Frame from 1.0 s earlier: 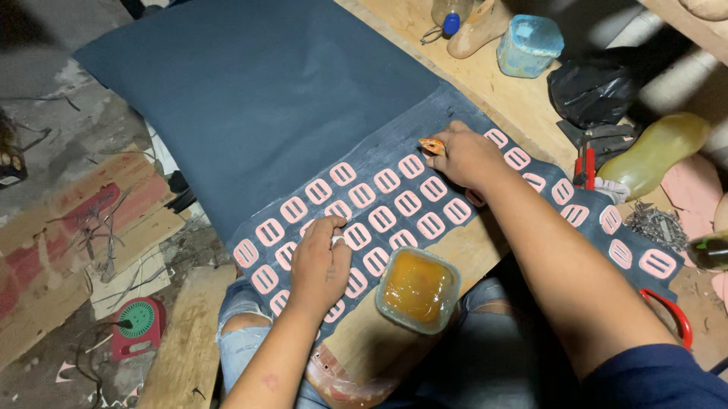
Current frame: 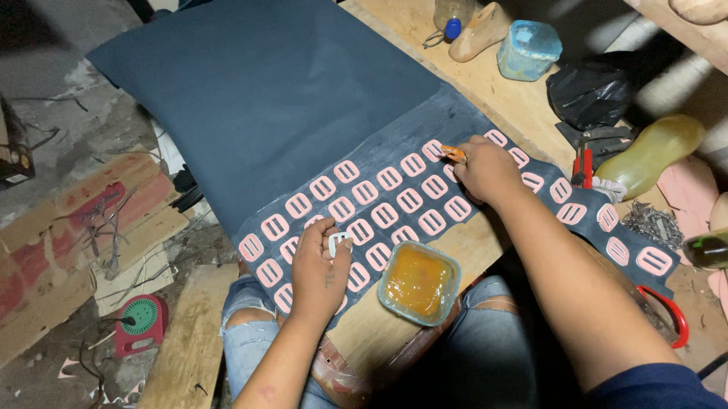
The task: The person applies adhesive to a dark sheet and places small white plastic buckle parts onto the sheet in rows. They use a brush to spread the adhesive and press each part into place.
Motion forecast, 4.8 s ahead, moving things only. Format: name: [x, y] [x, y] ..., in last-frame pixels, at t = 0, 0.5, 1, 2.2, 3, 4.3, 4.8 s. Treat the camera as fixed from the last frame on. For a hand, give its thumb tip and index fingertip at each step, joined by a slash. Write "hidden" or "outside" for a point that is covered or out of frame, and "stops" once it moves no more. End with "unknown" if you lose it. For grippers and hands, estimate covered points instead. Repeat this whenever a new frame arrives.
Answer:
orange-handled glue brush: [457, 156] [464, 149] [525, 263] [516, 300] [463, 339] [503, 229] [483, 238]
small white and pink plastic buckle: [339, 242] [337, 240] [358, 270] [390, 280] [401, 275] [393, 287] [393, 289]
left hand: [347, 241]/[334, 221] [346, 240]/[335, 223] [349, 274]/[349, 263] [377, 295]/[378, 281] [389, 298]/[391, 283] [376, 296]/[378, 285] [374, 297]/[379, 289]
right hand: [459, 165]/[458, 156] [462, 159]/[466, 143] [508, 269]/[506, 249] [493, 303]/[500, 287] [450, 343]/[452, 325] [508, 219]/[506, 216] [493, 233]/[487, 247]

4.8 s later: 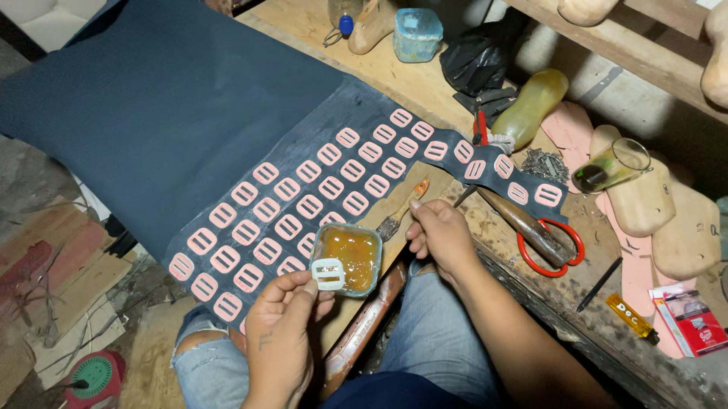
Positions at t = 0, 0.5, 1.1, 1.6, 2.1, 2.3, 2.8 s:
small white and pink plastic buckle: [328, 274] [370, 301] [398, 167] [372, 128] [367, 129] stops
left hand: [310, 285]/[314, 277] [354, 298]/[364, 295] [278, 242]/[275, 239] [280, 238]/[271, 242] stops
right hand: [413, 204]/[413, 218] [385, 293]/[378, 282] [414, 165]/[413, 162] [378, 121]/[381, 118] [372, 124]/[376, 122] stops

